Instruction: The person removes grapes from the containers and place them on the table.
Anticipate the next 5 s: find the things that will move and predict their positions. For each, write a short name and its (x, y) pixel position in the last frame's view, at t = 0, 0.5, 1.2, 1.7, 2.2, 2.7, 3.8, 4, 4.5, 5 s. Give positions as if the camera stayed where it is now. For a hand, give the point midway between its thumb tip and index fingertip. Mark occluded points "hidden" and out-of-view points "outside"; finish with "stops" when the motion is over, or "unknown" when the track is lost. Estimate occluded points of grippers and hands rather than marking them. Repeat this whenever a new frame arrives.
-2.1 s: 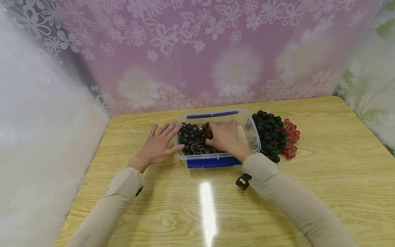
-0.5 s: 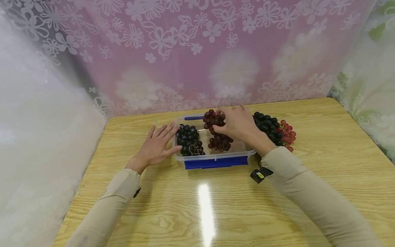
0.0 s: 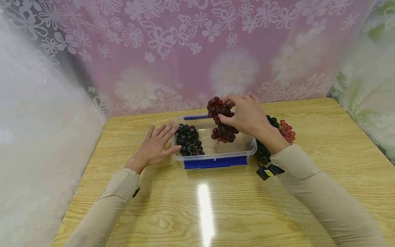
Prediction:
dark red grape bunch: (222, 121) (241, 111) (290, 106) (307, 122) (306, 136) (302, 134) stops
right hand: (225, 111) (246, 100) (294, 95) (314, 110) (311, 125) (304, 124) stops

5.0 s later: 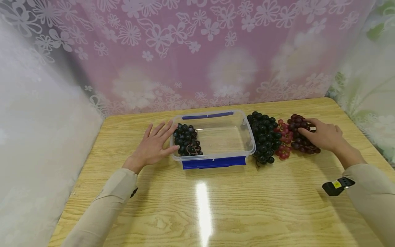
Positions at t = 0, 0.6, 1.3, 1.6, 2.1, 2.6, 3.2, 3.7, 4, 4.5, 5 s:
right hand: (306, 123) (301, 120) (270, 116) (255, 120) unknown

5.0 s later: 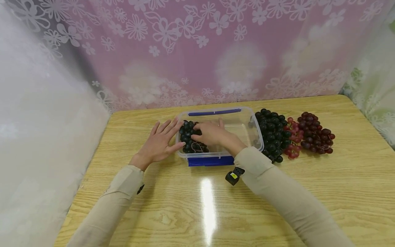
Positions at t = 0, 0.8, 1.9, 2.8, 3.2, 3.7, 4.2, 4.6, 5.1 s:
black grape bunch: (189, 136) (189, 135) (189, 136) (189, 136) (189, 136) (190, 136) (195, 132) (199, 128) (209, 121)
right hand: (196, 132) (194, 128) (192, 132) (191, 129) (192, 130) (193, 129) (200, 123) (203, 118) (213, 110)

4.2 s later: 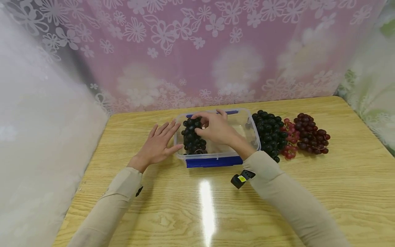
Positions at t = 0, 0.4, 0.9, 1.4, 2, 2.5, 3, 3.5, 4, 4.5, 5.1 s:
black grape bunch: (193, 133) (197, 129) (208, 122) (230, 110) (275, 100) (316, 96) (343, 108) (364, 113) (341, 130) (332, 130) (327, 131)
right hand: (197, 124) (201, 120) (211, 112) (235, 101) (281, 90) (323, 84) (358, 90) (376, 93) (349, 118) (333, 118) (327, 120)

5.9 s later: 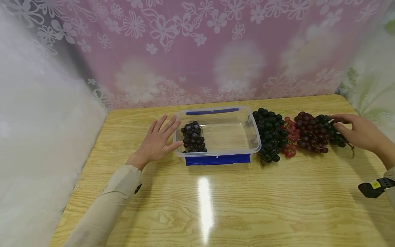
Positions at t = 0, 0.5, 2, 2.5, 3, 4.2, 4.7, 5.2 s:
right hand: (334, 120) (333, 116) (282, 109) (257, 111) (237, 115) unknown

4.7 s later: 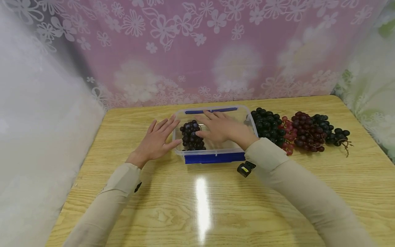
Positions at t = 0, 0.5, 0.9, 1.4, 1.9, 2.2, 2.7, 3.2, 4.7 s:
dark purple grape bunch: (193, 136) (193, 136) (193, 137) (193, 137) (192, 137) (192, 138) (191, 138) (191, 138) (203, 123)

